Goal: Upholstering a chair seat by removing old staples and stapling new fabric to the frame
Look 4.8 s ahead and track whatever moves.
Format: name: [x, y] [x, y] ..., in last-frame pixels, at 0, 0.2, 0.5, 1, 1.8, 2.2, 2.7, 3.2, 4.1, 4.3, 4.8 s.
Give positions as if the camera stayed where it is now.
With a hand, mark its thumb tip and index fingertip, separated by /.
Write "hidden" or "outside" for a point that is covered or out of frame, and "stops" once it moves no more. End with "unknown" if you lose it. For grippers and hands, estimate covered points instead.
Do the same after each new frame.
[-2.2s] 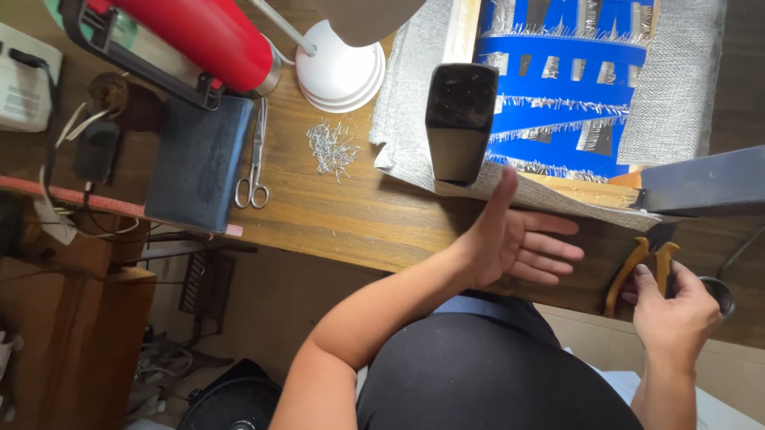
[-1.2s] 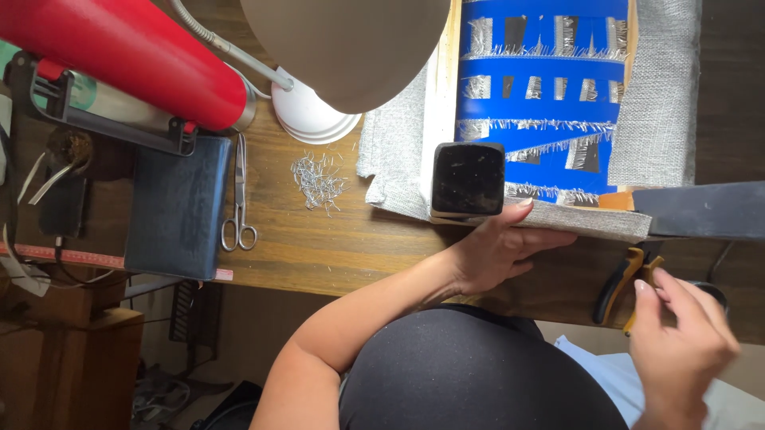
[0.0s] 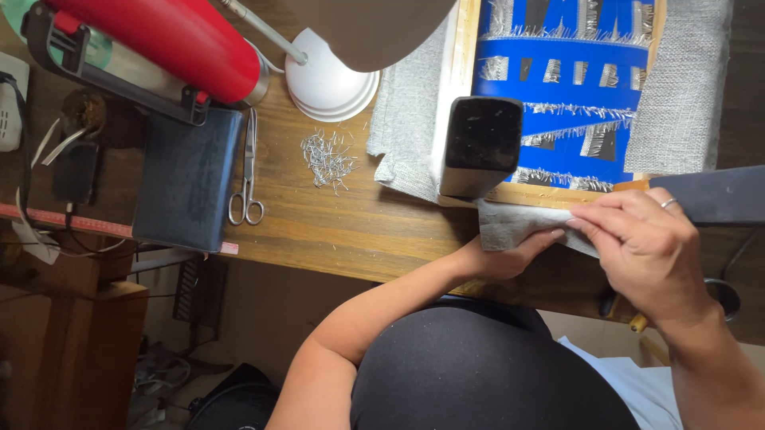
wooden stool with blue webbing and grey fabric: [556, 96] [560, 97] [559, 97] [561, 95] [547, 91] [545, 89] [544, 88] [546, 89] [563, 89] stops
left hand: [561, 229]/[575, 219] [561, 229]/[574, 214] [554, 230]/[566, 214] [552, 231]/[565, 215] [505, 234]/[508, 245] [502, 239]/[505, 259] [501, 236]/[485, 240] [499, 238]/[502, 233] [517, 243]/[508, 240] [505, 280]/[475, 280] [596, 243]/[622, 204]
right hand: [574, 216]/[576, 211] [576, 202]/[581, 204] [558, 224]/[557, 201] [546, 198]/[554, 199] [538, 211]/[512, 197] [525, 198]/[513, 195] [514, 215]/[501, 193] [495, 204]/[508, 194] [560, 281]/[550, 254] [603, 266]/[622, 273] [590, 253]/[598, 241]

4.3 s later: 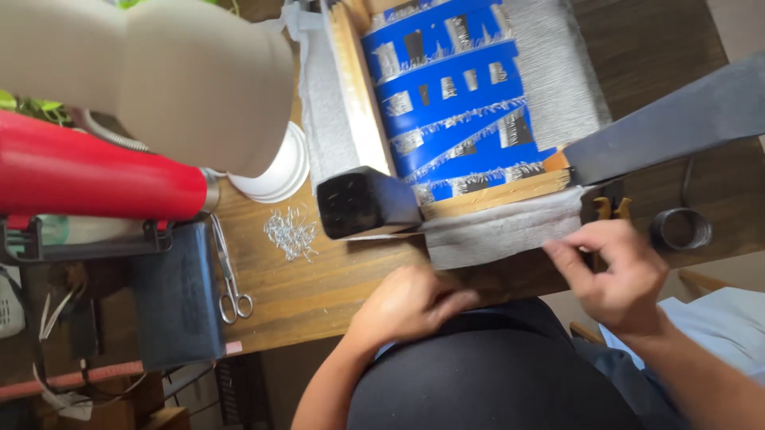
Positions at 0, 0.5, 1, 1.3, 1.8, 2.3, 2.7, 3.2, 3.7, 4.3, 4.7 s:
wooden stool with blue webbing and grey fabric: [454, 102] [458, 102] [460, 104] [459, 105] [455, 106] [458, 110] [458, 110] [455, 110] [454, 106] [458, 110] [458, 117]
left hand: [471, 289]/[448, 298] [541, 222]/[544, 182] [549, 191]/[529, 183] [560, 195]/[557, 156] [563, 185]/[560, 156] [560, 194]/[562, 170] [565, 192]/[569, 186] [571, 187]/[557, 166] [563, 182]/[569, 161] [522, 200]/[519, 202] [483, 261]/[490, 247]
right hand: [551, 243]/[569, 243] [547, 229]/[550, 216] [541, 233]/[545, 223] [586, 203]/[611, 196] [582, 197]/[582, 208] [585, 192]/[599, 200] [589, 195]/[594, 202] [580, 196]/[590, 210] [584, 201]/[592, 210] [599, 212]/[600, 218] [507, 220]/[514, 199]

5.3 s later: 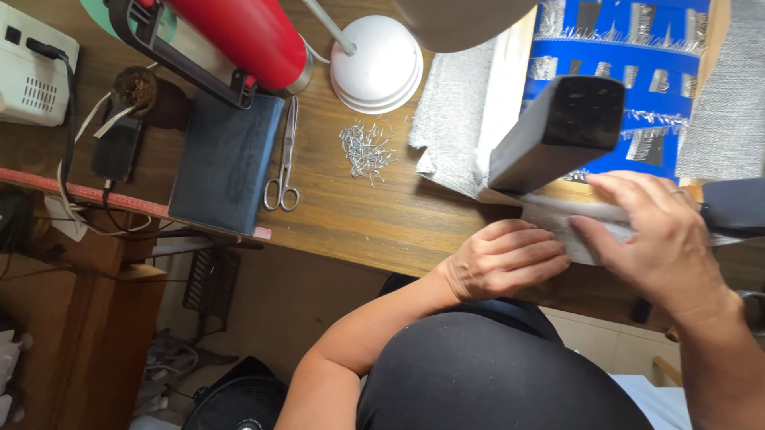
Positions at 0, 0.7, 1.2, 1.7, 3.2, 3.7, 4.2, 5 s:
wooden stool with blue webbing and grey fabric: [604, 84] [598, 63] [596, 59] [593, 63] [641, 62] [640, 56] [605, 49] [632, 79]
metal staple remover with coiled handle: [753, 311] [753, 311] [753, 311] hidden [764, 297] [567, 358] [485, 298] [478, 286]
left hand: [543, 269]/[561, 258] [510, 173]/[504, 139] [508, 163]/[496, 139] [513, 164]/[499, 145] [544, 167]/[592, 122] [554, 130]/[553, 131] [577, 81]/[592, 102] outside
right hand: [576, 217]/[592, 180] [561, 174]/[577, 172] [529, 168]/[541, 166] [525, 153]/[521, 159] [738, 268]/outside [559, 366]/[581, 357] [482, 303]/[519, 280] [485, 289]/[518, 263]

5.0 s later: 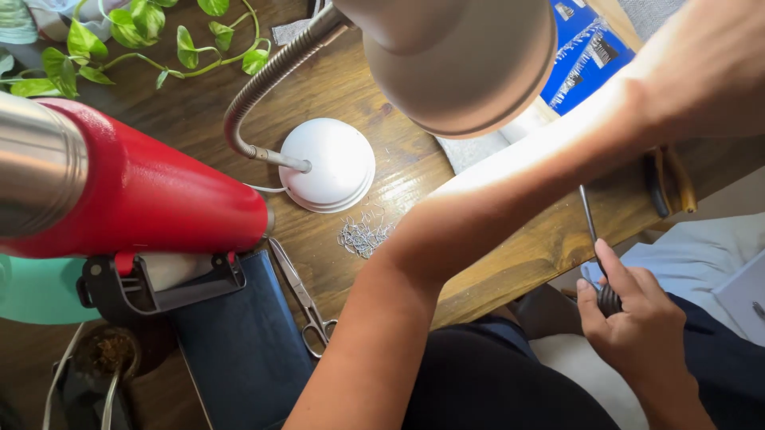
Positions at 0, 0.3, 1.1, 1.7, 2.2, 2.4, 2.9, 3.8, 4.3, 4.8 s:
wooden stool with blue webbing and grey fabric: [586, 54] [581, 52] [564, 20] [591, 2] outside outside outside [577, 10] [566, 6] [564, 1]
metal staple remover with coiled handle: [604, 284] [597, 279] [583, 275] [602, 256] [595, 245] [596, 236] [604, 217] [644, 298] [629, 292] [629, 277]
left hand: outside/[736, 7] [722, 62]/[709, 63] [752, 68]/[747, 88] outside outside outside outside/[760, 35] [579, 126]/[573, 99] [584, 80]/[572, 90] [567, 91]/[557, 71]
right hand: [589, 280]/[600, 240] [577, 281]/[597, 237] [566, 279]/[580, 229] [591, 273]/[594, 220] [584, 258]/[584, 211] [579, 255]/[584, 208] [591, 233]/[587, 183] [626, 314]/[623, 272] [613, 308]/[608, 262] [617, 297]/[607, 248]

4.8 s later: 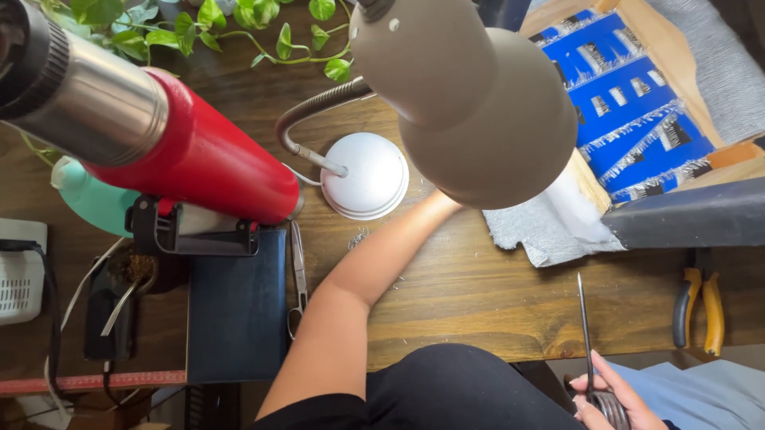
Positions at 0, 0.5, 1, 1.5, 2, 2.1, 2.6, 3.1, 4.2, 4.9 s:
wooden stool with blue webbing and grey fabric: [616, 105] [623, 107] [654, 108] [623, 121] [623, 131] [611, 125] [644, 102] [697, 96] [655, 125] [650, 128]
metal staple remover with coiled handle: [598, 388] [593, 384] [655, 404] outside outside outside outside [759, 301] outside [759, 327]
left hand: [592, 188]/[592, 165] [542, 156]/[528, 146] [698, 275]/[704, 163] [590, 249]/[571, 191] [555, 206]/[516, 236] [541, 189]/[481, 174] [555, 76]/[514, 25] [675, 213]/[631, 170] [695, 240]/[723, 231] [632, 239]/[630, 242]
right hand: [581, 403]/[590, 351] [575, 393]/[586, 350] [635, 410]/[656, 366] outside outside outside outside [742, 303]/[752, 270] [751, 331]/[758, 302] [731, 332]/[734, 291]

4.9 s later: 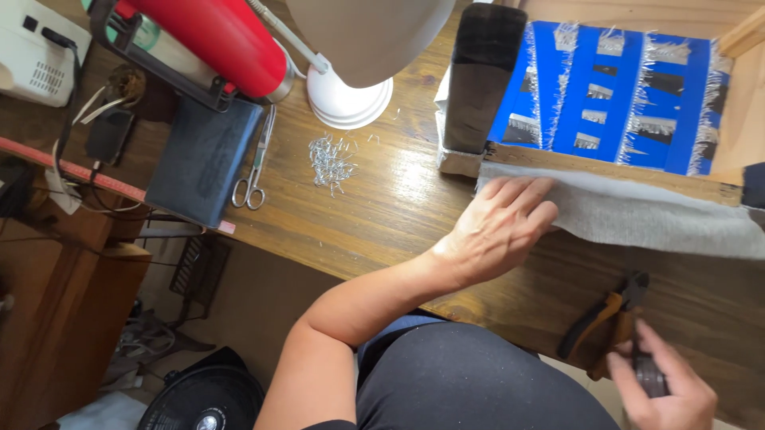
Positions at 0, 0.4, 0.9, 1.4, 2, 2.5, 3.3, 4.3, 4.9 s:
wooden stool with blue webbing and grey fabric: [610, 105] [610, 108] [592, 96] [581, 93] [573, 88] [567, 86] [579, 91] stops
metal staple remover with coiled handle: [646, 364] [519, 278] [482, 252] [465, 248] stops
left hand: [543, 217]/[540, 218] [536, 207]/[547, 213] [502, 219]/[491, 213] [498, 211]/[501, 193] [495, 216]/[505, 182] [491, 216]/[491, 196] [532, 204]/[534, 203] [527, 220]/[516, 231] [569, 212]/[573, 183]
right hand: [613, 355]/[638, 321] [529, 305]/[527, 277] [478, 271]/[489, 259] [511, 208]/[507, 163] [502, 168]/[498, 146] [496, 154]/[494, 141] [542, 181]/[523, 143] [588, 212]/[537, 187] [574, 189]/[560, 179]

